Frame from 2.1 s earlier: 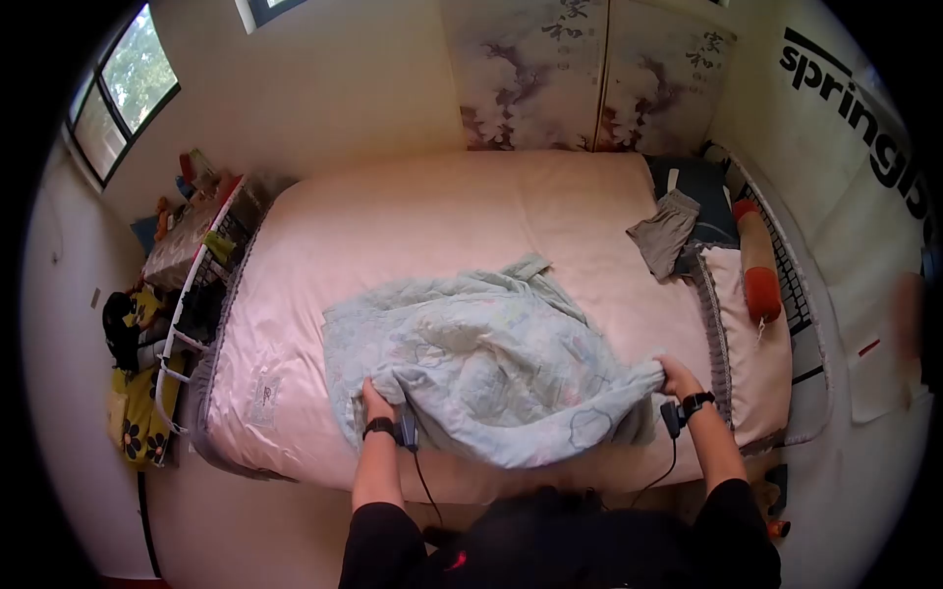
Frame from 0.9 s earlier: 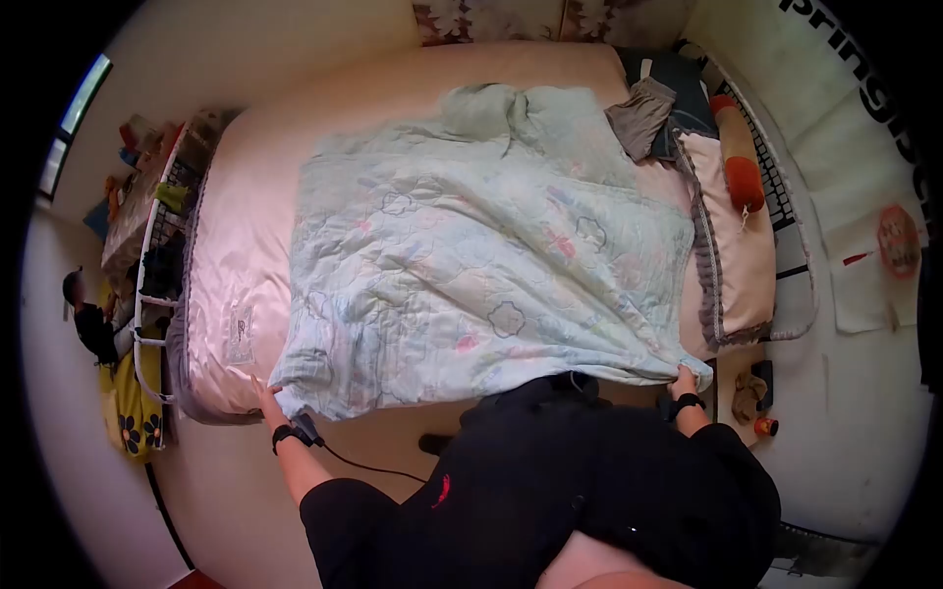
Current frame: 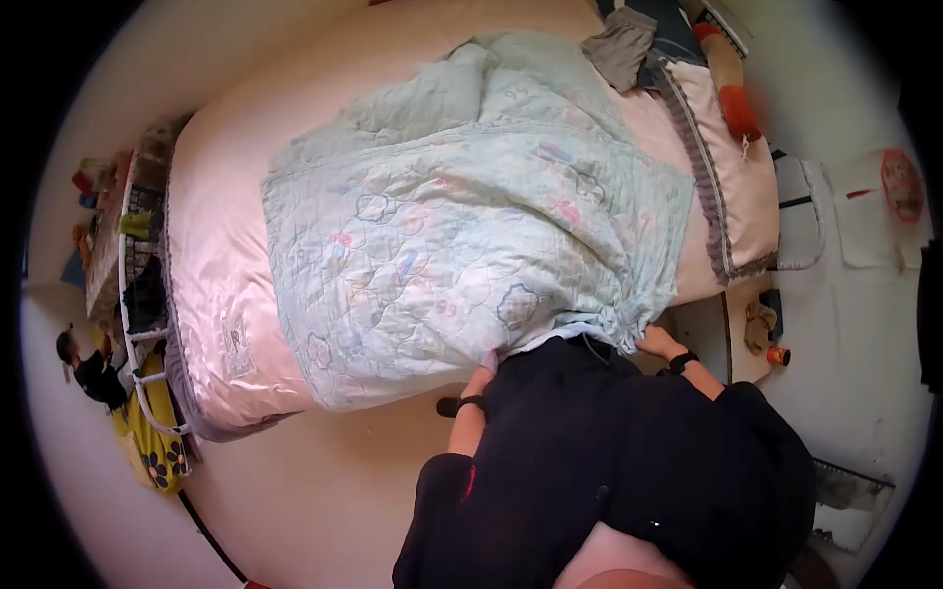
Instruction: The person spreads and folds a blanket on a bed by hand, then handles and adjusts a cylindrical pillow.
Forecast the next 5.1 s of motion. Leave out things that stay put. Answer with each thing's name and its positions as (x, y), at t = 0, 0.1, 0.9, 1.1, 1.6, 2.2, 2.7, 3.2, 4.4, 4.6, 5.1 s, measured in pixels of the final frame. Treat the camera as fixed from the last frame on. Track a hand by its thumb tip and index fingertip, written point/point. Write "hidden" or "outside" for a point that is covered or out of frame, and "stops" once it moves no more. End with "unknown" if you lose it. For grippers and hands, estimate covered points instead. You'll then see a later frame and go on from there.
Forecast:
light blue patterned blanket: (471, 236) (481, 228) (498, 208) (496, 202) (509, 219) (443, 207) (443, 207) (416, 228) (439, 232) (407, 240) (403, 233)
left hand: (481, 361)/(477, 366) (486, 357)/(479, 365) (573, 366)/(568, 360) (580, 342)/(577, 340) (574, 388)/(571, 385) (571, 397)/(570, 393) (558, 350)/(554, 347) (485, 382)/(484, 376) (386, 395)/(391, 392) (349, 405)/(353, 397) (287, 425)/(291, 421)
right hand: (636, 341)/(640, 333) (642, 338)/(647, 331) (655, 219)/(675, 223) (650, 262)/(654, 254) (715, 149)/(696, 152) (636, 211)/(624, 197) (644, 297)/(622, 277) (518, 272)/(517, 264) (438, 359)/(435, 350) (339, 356)/(340, 335) (357, 310)/(353, 290)

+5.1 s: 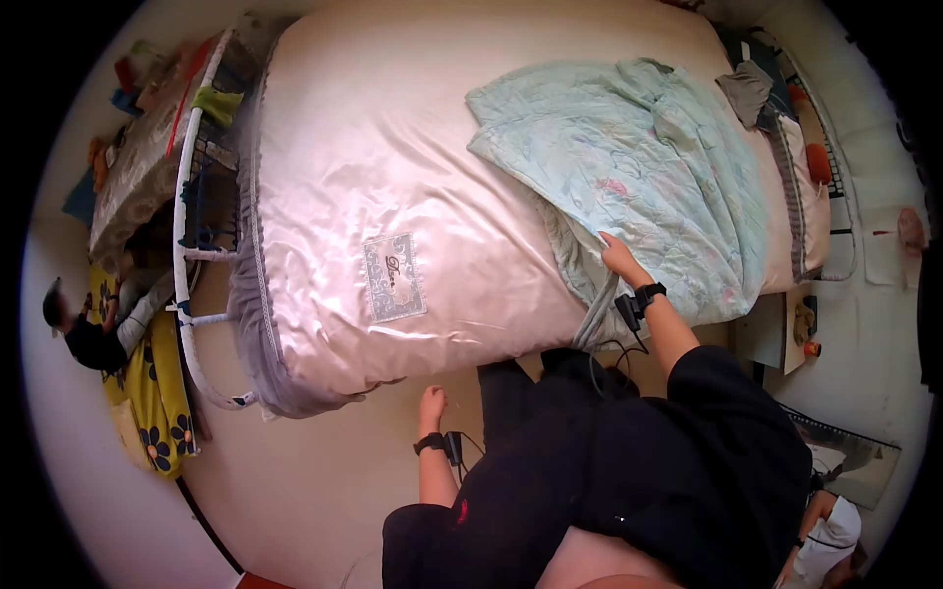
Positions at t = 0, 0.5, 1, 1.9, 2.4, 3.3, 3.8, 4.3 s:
light blue patterned blanket: (634, 191) (649, 211) (650, 205) (554, 238) (554, 251) (555, 247) (558, 237) (578, 251)
left hand: (439, 390)/(440, 386) (561, 240)/(555, 243) (567, 218)/(554, 210) (389, 371)/(388, 363) (380, 294)/(391, 307) (387, 267)/(392, 253) (413, 330)/(429, 300) (431, 289)/(424, 266)
right hand: (604, 251)/(595, 231) (667, 353)/(651, 349) (708, 327)/(697, 322) (493, 370)/(509, 355) (508, 308)/(531, 284) (442, 361)/(427, 326) (407, 329)/(422, 276) (499, 324)/(491, 315)

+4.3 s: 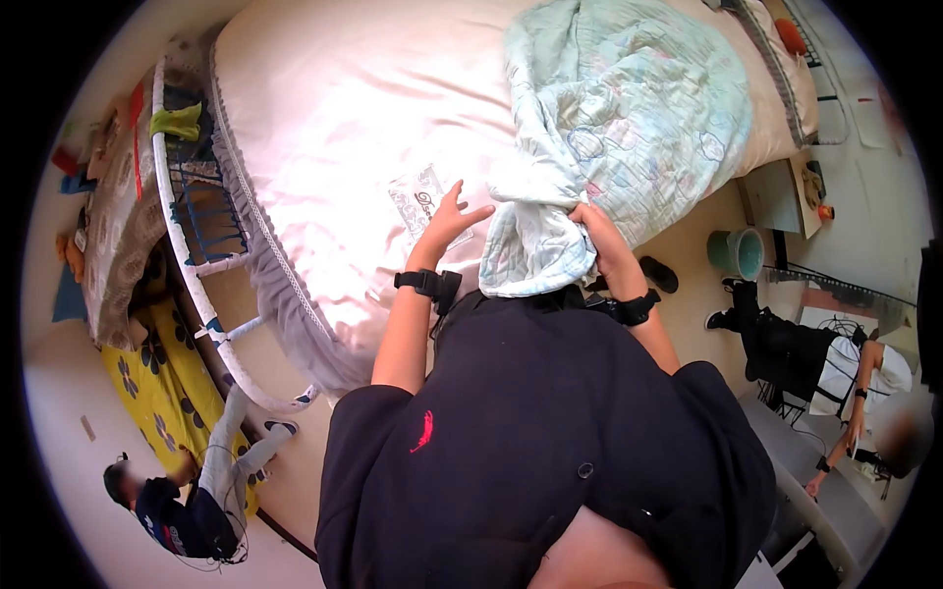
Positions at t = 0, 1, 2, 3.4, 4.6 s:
light blue patterned blanket: (611, 135) (633, 147) (646, 157) (689, 120) (697, 142)
left hand: (484, 202)/(466, 184) (477, 168)/(486, 160) (502, 212)/(513, 208) (541, 160)/(531, 149) (520, 143)/(536, 149)
right hand: (570, 213)/(559, 207) (510, 174)/(523, 119) (507, 221)/(499, 186) (578, 173)/(570, 149) (579, 194)/(567, 160)

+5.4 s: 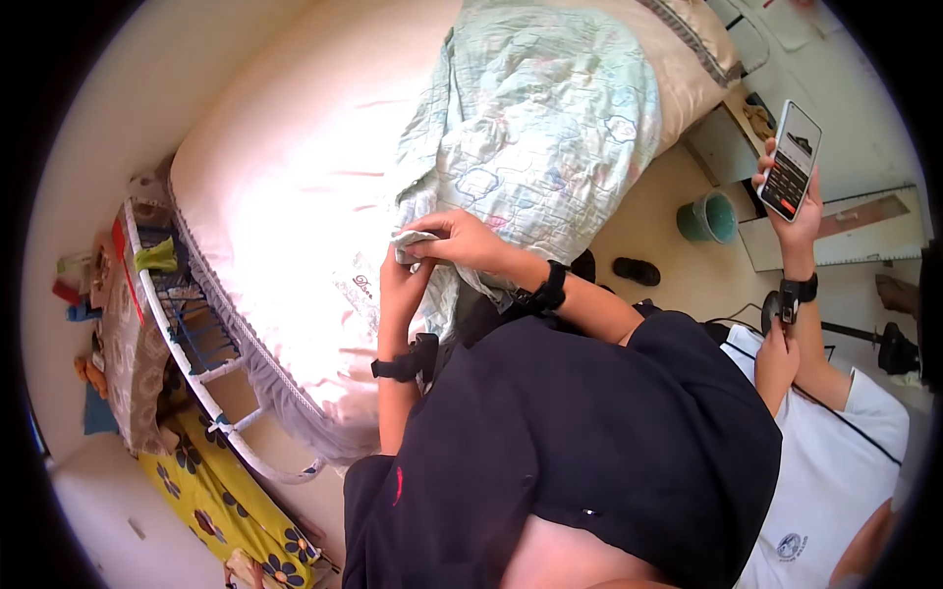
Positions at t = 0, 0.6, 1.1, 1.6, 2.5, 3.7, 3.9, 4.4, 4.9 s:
light blue patterned blanket: (530, 140) (522, 141) (505, 152) (494, 142) (307, 254) (388, 266) (331, 294) (246, 378) (274, 345)
left hand: (433, 252)/(423, 234) (411, 239)/(416, 225) (401, 221)/(423, 238) (265, 231)/(295, 204) (128, 292)/(142, 267) (222, 394)/(235, 388) (165, 379)/(180, 370) (135, 377)/(141, 375) (154, 365)/(166, 359)
right hand: (411, 250)/(401, 238) (429, 238)/(411, 222) (421, 239)/(407, 223) (518, 242)/(503, 221) (611, 257)/(616, 237) (509, 359)/(509, 354) (508, 360)/(510, 352) (396, 454)/(406, 439) (422, 458)/(431, 449)

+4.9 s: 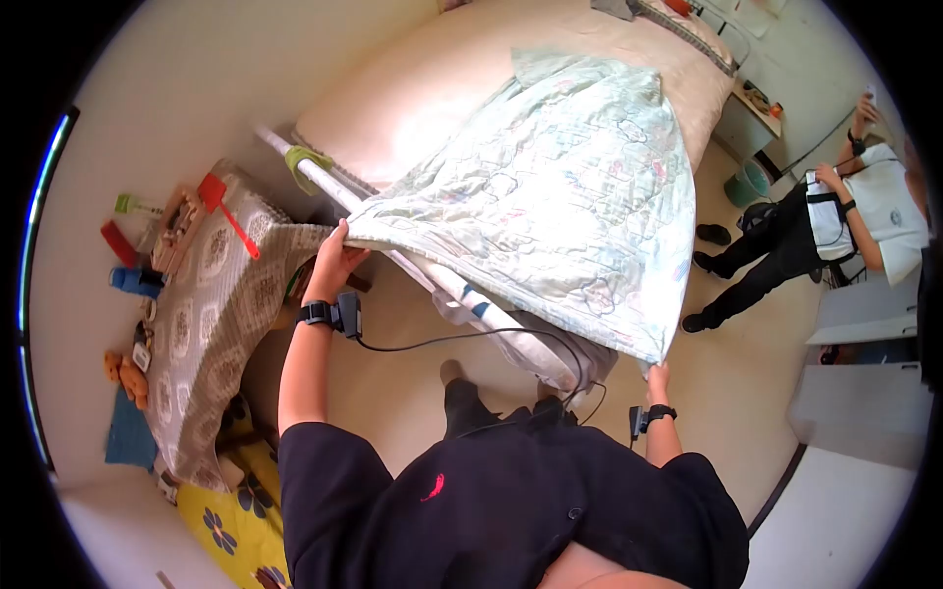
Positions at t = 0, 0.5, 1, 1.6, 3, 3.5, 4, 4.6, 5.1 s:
light blue patterned blanket: (560, 191) (524, 178) (541, 181) (563, 156) (492, 116) (488, 163) (514, 151) (547, 136) (530, 171)
left hand: (344, 220)/(361, 223) (366, 199)/(392, 200) (322, 162)/(343, 166) (288, 62)/(304, 59) (259, 49)/(276, 42) (344, 104)/(346, 113) unknown
right hand: (653, 364)/(656, 356) (576, 333)/(579, 322) (550, 355)/(564, 338) (606, 320)/(617, 323) (830, 385)/(819, 373) (590, 302)/(583, 323) unknown

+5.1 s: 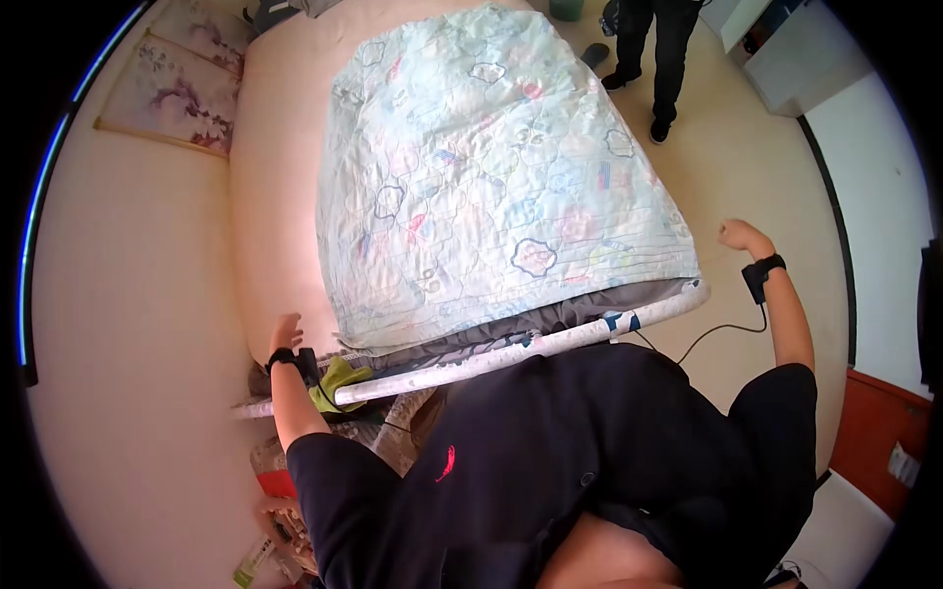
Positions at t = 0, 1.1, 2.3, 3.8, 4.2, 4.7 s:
light blue patterned blanket: (486, 177) (481, 178) (498, 170) (498, 170) (493, 166) (484, 156)
left hand: (296, 315)/(296, 314) (371, 294)/(349, 289) (673, 336)/(662, 313) (678, 272)/(661, 269) (693, 252)/(685, 282) (660, 221)/(662, 257)
right hand: (720, 237)/(722, 232) (669, 218)/(676, 222) (705, 285)/(701, 290) (616, 78)/(610, 74) (559, 20)/(555, 20) (523, 13)/(527, 15)

